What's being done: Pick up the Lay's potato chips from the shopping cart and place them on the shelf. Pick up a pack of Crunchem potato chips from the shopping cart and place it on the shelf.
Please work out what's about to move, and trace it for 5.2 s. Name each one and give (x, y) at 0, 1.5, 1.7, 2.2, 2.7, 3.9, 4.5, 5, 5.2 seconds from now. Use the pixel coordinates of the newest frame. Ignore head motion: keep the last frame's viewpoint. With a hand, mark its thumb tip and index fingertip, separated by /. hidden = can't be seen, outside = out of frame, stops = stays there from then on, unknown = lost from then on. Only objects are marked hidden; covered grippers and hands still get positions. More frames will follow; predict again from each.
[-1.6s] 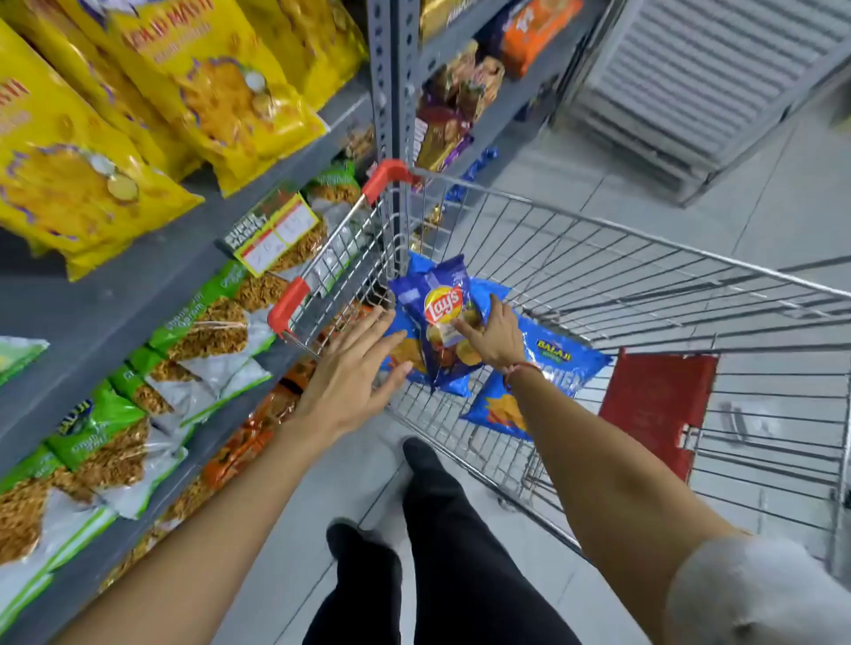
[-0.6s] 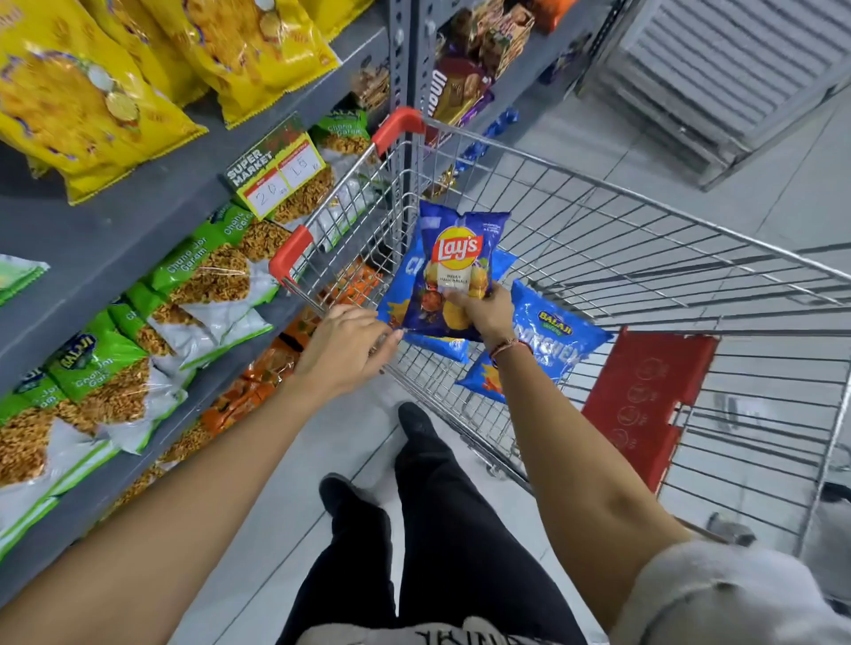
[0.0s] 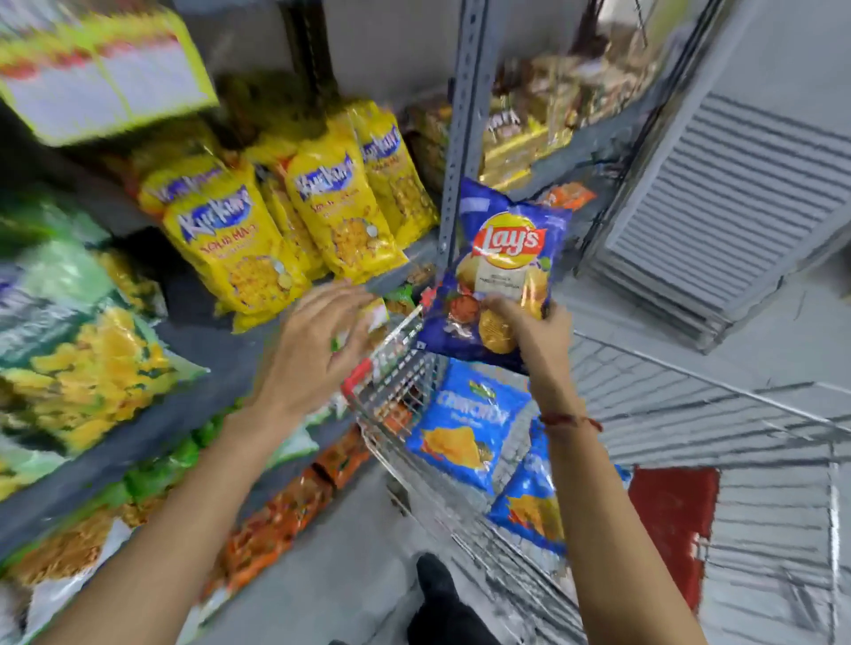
blue Balaji Crunchem chips bag: (467, 426) (467, 426) (467, 426) (467, 426) (467, 426) (467, 426) (470, 405) (464, 414) (462, 415)

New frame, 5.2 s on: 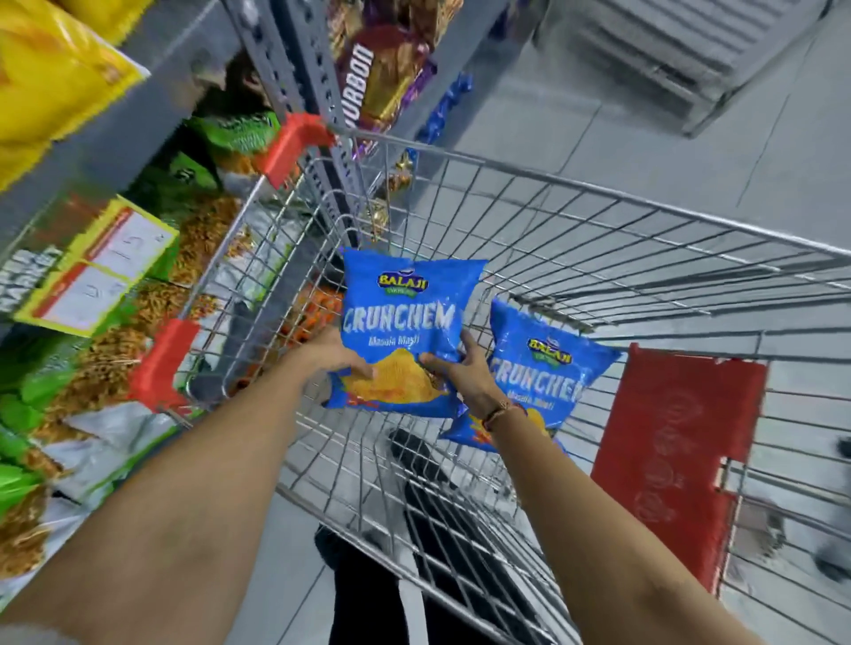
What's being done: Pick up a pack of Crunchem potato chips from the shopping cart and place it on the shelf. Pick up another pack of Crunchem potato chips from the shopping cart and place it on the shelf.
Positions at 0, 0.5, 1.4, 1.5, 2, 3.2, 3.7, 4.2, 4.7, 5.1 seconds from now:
blue Balaji Crunchem chips bag: (402, 332) (432, 309) hidden hidden hidden hidden hidden hidden hidden hidden
blue Balaji Crunchem chips bag: (535, 379) (535, 379) (535, 379) (535, 379) (535, 379) (535, 379) (524, 384) (513, 381) (492, 389) (499, 321)
left hand: (379, 384)/(369, 350) (389, 409)/(375, 303) unknown
right hand: (426, 364)/(455, 332) (468, 356)/(501, 302) unknown

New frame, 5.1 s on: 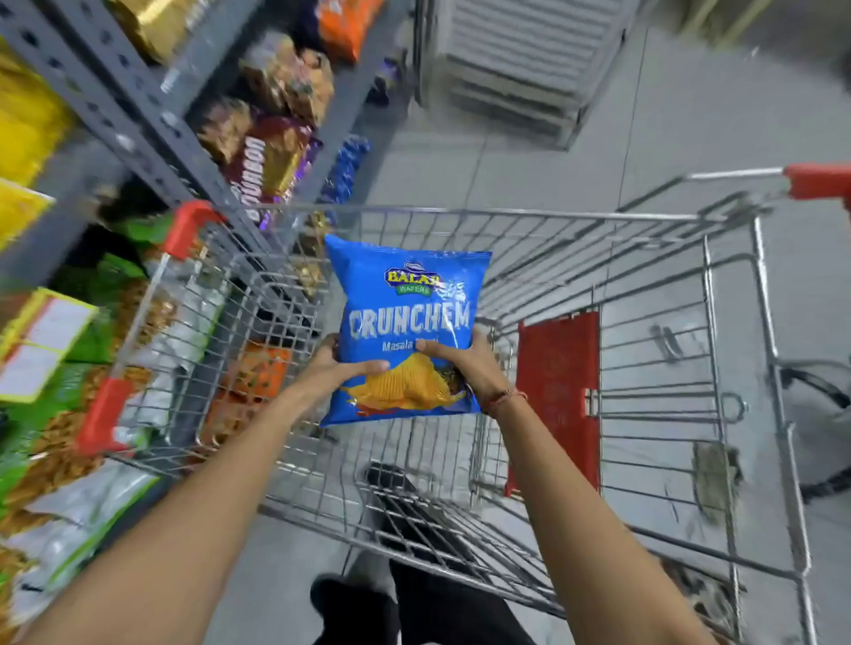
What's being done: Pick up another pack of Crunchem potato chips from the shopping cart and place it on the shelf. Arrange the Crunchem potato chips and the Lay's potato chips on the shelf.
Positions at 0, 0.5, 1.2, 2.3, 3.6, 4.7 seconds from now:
left hand: (391, 367)/(370, 344) outside unknown
right hand: (418, 356)/(426, 335) (75, 73)/outside unknown

